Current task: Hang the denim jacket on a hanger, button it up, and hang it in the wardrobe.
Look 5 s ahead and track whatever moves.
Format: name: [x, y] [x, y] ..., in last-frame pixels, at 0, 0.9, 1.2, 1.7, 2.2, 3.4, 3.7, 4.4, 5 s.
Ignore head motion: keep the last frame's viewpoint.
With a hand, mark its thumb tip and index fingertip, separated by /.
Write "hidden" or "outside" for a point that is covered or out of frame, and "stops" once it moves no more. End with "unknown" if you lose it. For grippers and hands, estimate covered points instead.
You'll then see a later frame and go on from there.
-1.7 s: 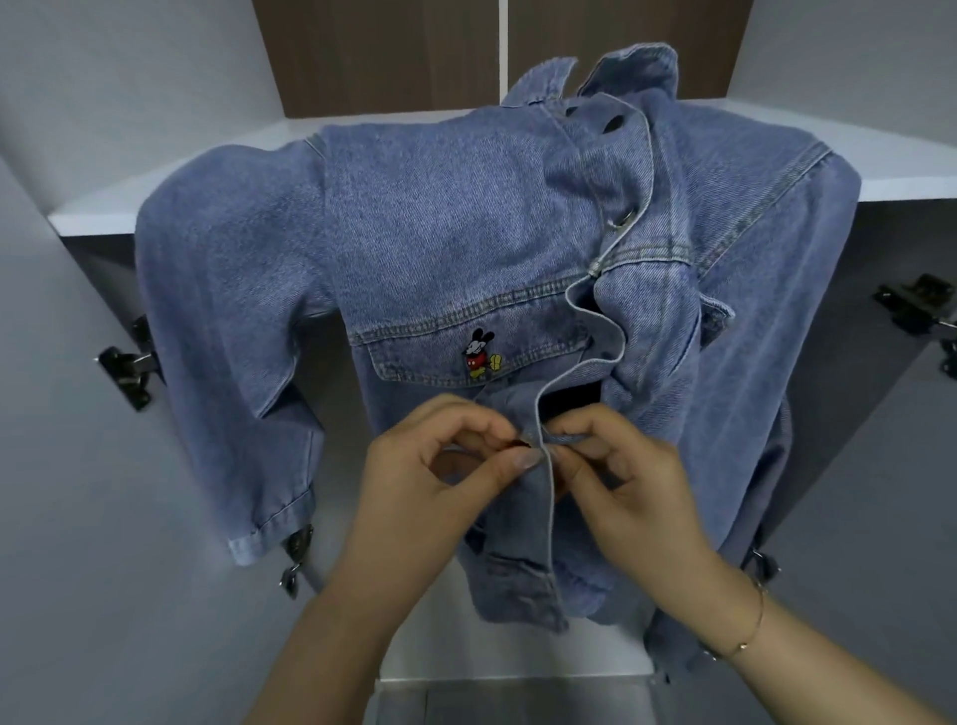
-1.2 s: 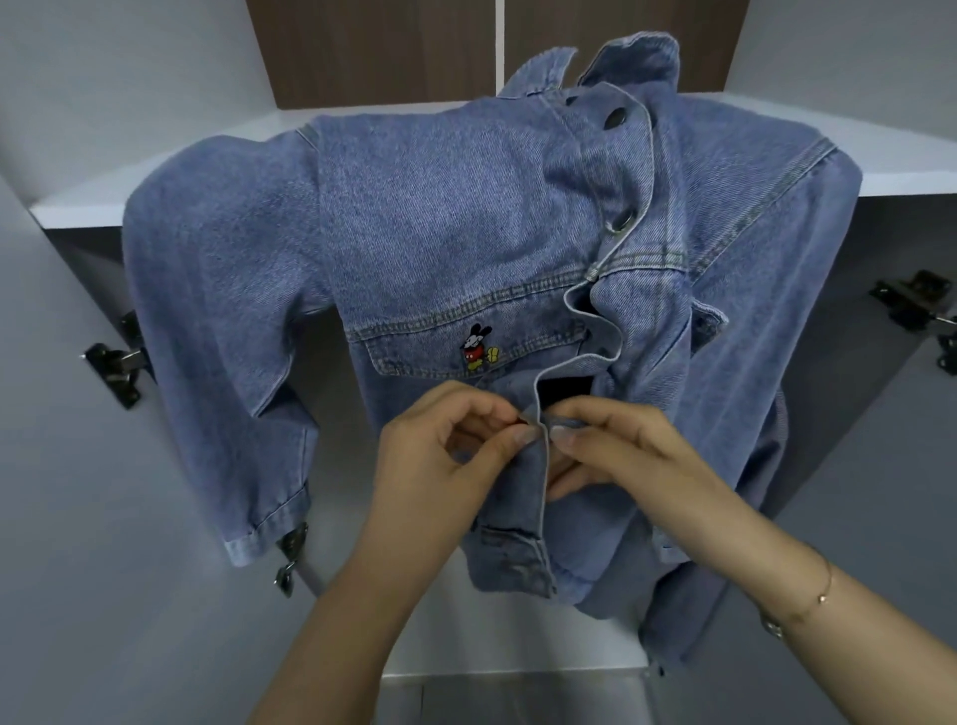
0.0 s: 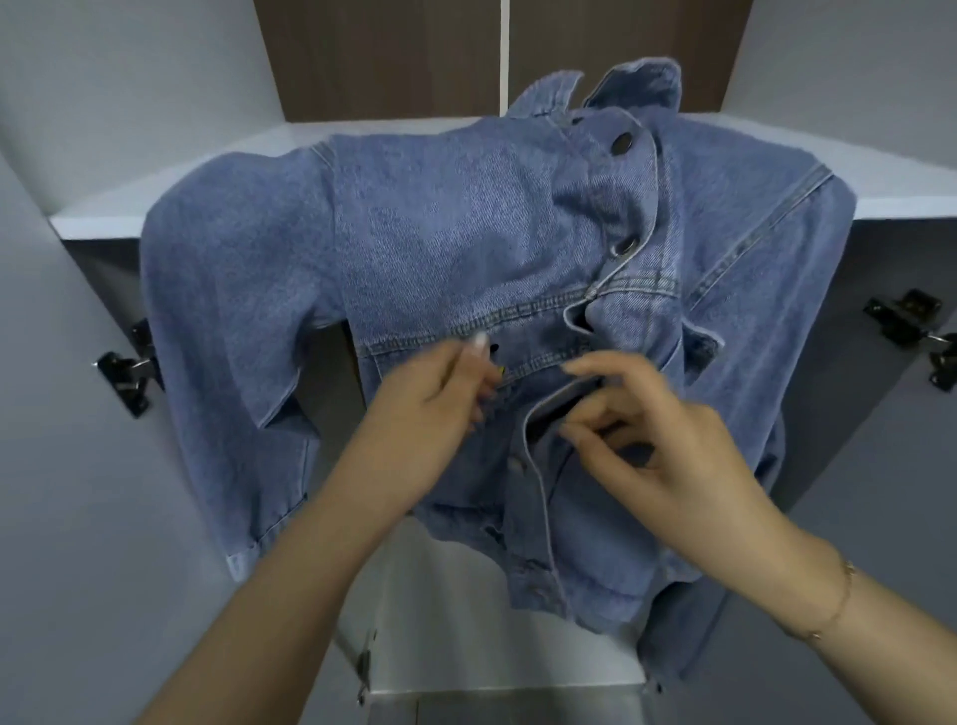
blue denim jacket with Mickey embroidery: [523, 306] [550, 300] [541, 309] [547, 337] [529, 606] outside outside outside outside
blue hanger: hidden hidden hidden outside [650, 419] [784, 718] [728, 682] [679, 603] [604, 640]
left hand: [483, 338]/[497, 386] [524, 144]/[486, 151] [515, 154]/[462, 175] [545, 110]/[499, 146] [546, 415]/[547, 409] [586, 655]/[562, 571] [659, 665]/[633, 603] [633, 622]/[615, 577] [545, 657]/[557, 650]
right hand: [567, 434]/[564, 375] [626, 117]/[628, 74] [636, 140]/[629, 136] outside [632, 306]/[679, 375] [744, 605]/[803, 692] [728, 593]/[774, 672] [760, 631]/[762, 644] [712, 610]/[708, 639]

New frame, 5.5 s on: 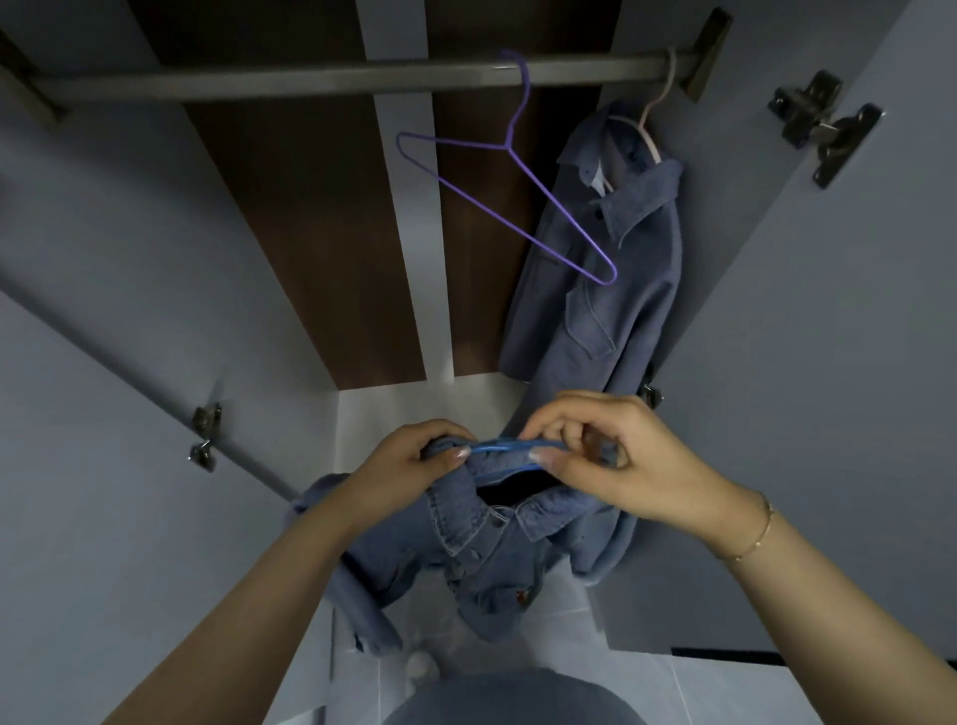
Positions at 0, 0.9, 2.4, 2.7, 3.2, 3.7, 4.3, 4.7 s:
blue denim jacket with Mickey embroidery: [478, 546] [511, 540] [529, 441] [517, 427] [531, 454] [611, 448] [621, 410] [574, 340]
blue hanger: [511, 447] [528, 447] [539, 294] [499, 287] [579, 319] [623, 348] [628, 319] [580, 200]
purple hanger: [508, 191] [508, 191] [508, 191] [508, 191] [508, 191] [512, 172] [484, 174] [434, 182]
left hand: [466, 449]/[481, 444] [507, 491]/[505, 456] [510, 275]/[516, 283] [477, 270]/[463, 287] [545, 301]/[546, 302] [569, 227]/[584, 236] [510, 199]/[527, 202] [438, 207]/[462, 214]
right hand: [531, 444]/[525, 445] [530, 393]/[542, 427] [715, 492]/[713, 534] [720, 411]/[688, 444] [596, 365]/[597, 379] [646, 392]/[649, 411] [647, 358]/[644, 374] [598, 233]/[589, 252]

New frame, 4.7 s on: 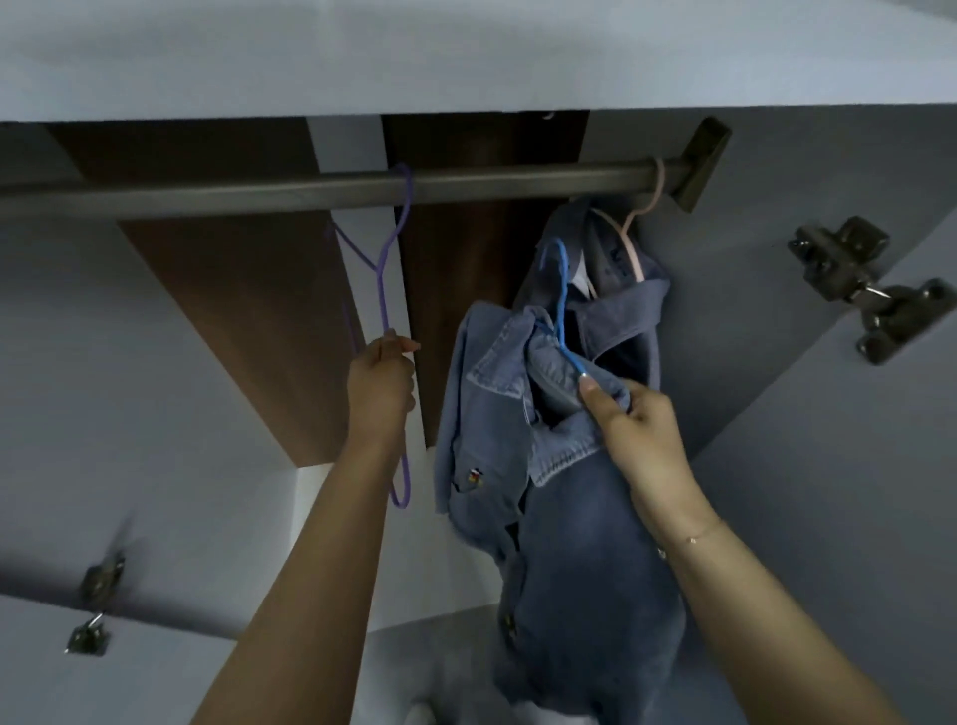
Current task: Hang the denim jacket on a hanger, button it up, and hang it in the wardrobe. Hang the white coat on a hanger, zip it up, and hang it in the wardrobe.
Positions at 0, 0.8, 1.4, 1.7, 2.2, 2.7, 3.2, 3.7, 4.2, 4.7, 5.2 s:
blue denim jacket with Mickey embroidery: [561, 516] [507, 432] [487, 562] stops
blue hanger: [562, 341] [564, 258] stops
purple hanger: [380, 321] [411, 318] [423, 304] stops
left hand: [388, 339]/[418, 348] [420, 396]/[427, 385] outside unknown
right hand: [585, 381]/[575, 406] [527, 402]/[556, 336] outside unknown

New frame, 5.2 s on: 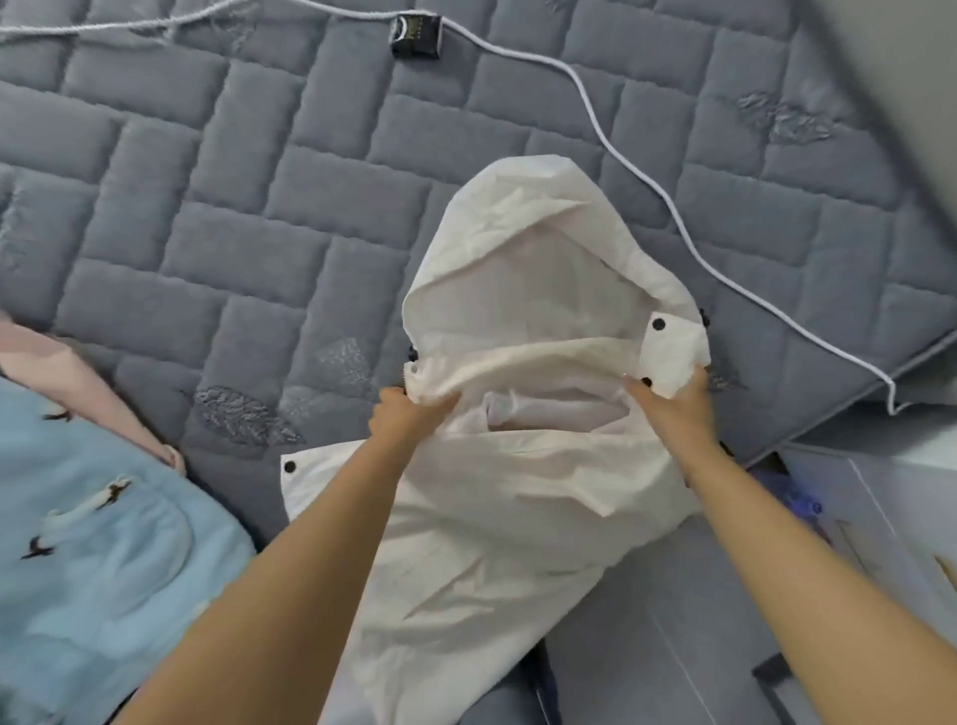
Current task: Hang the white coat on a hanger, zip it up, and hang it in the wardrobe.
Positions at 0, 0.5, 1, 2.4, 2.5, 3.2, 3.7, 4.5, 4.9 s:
white coat with black stripes: [516, 456] [496, 589] hidden hidden hidden hidden hidden hidden hidden
left hand: [460, 388]/[413, 403] [411, 505]/[437, 502] unknown
right hand: [632, 371]/[673, 361] [797, 563]/[748, 547] unknown

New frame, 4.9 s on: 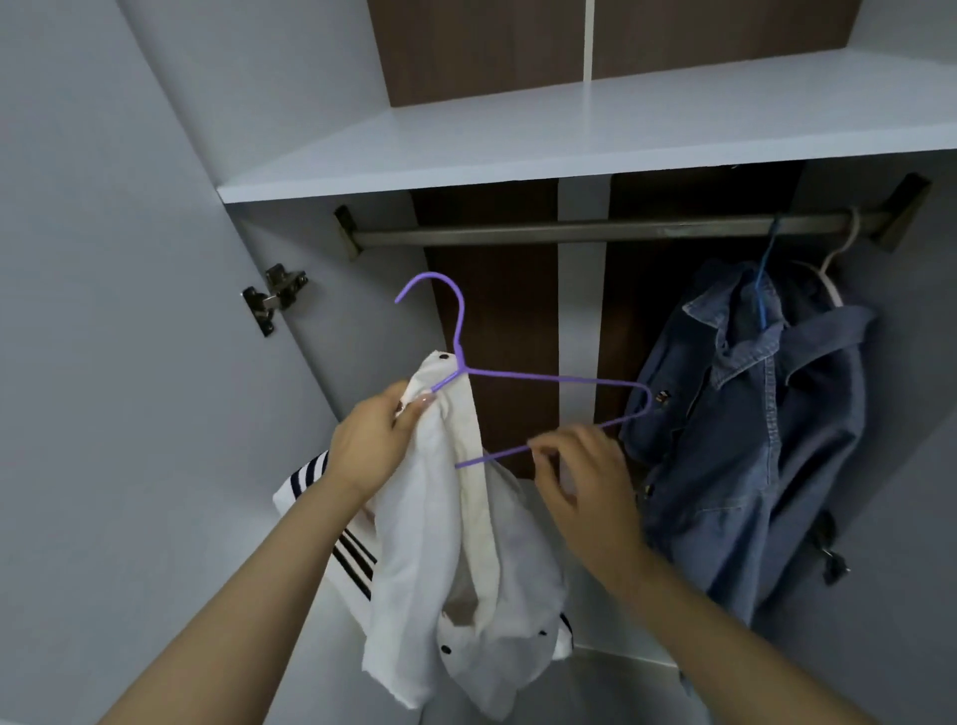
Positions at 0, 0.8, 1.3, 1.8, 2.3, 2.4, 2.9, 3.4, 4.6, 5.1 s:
purple hanger: [486, 411] [415, 520] [413, 462] [455, 313] outside outside outside [595, 2] hidden hidden
white coat with black stripes: [441, 546] [401, 612] [438, 581] [440, 465] [519, 127] [543, 72] [594, 130] [580, 172] [566, 228] [528, 225]
left hand: [427, 387]/[425, 400] [354, 505]/[335, 521] [363, 427]/[332, 462] [418, 283]/[408, 314] outside outside [582, 40]/[578, 42] [591, 64]/[574, 60] unknown
right hand: [536, 460]/[532, 452] [583, 456]/[586, 465] [592, 409]/[608, 433] [547, 277]/[546, 304] outside outside outside [605, 33]/[633, 40] [583, 411]/[569, 405] [541, 384]/[549, 373]

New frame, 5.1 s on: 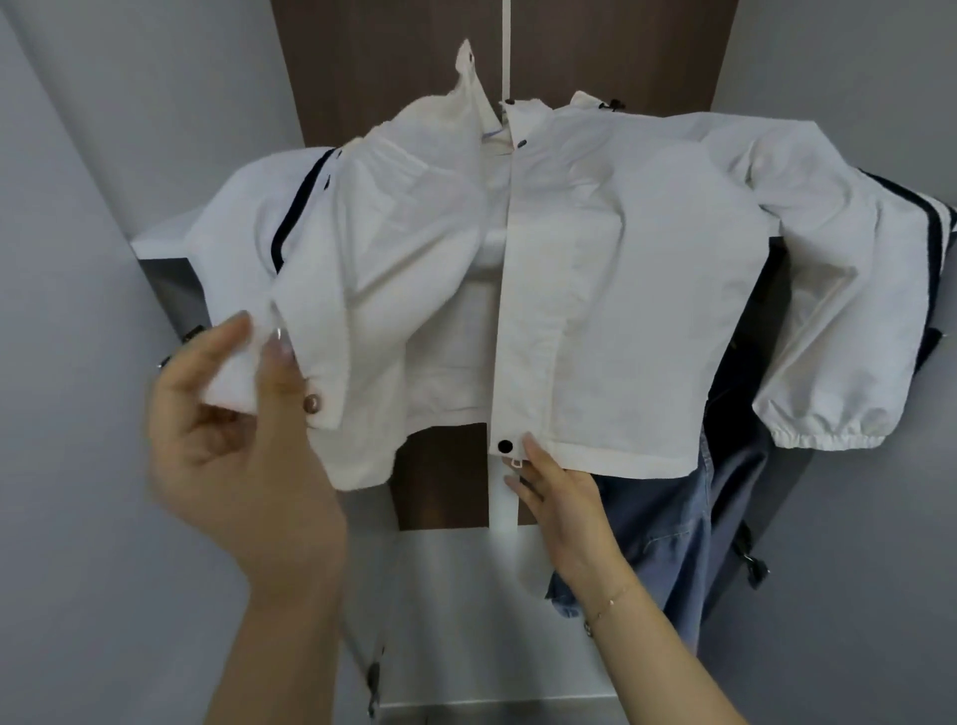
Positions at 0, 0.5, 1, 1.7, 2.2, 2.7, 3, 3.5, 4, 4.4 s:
white coat with black stripes: [523, 292] [524, 304] [529, 314] [533, 308] [533, 310] [533, 311] [534, 315] [538, 312] [539, 301] [543, 309]
left hand: [282, 345]/[268, 333] [459, 472]/[478, 446] [563, 446]/[555, 464] [528, 474]/[517, 457] [531, 471]/[523, 460] [531, 476]/[523, 461] [534, 487]/[529, 479] [526, 517]/[532, 487] [550, 493]/[546, 482] [492, 348]/[499, 362]
right hand: [525, 442]/[522, 429] [552, 459]/[531, 466] [551, 527]/[538, 526] [575, 481]/[546, 507] [586, 491]/[560, 501] [589, 495]/[566, 515] [589, 494]/[561, 496] [592, 485]/[576, 506] [603, 483]/[580, 512] [588, 497]/[556, 511]

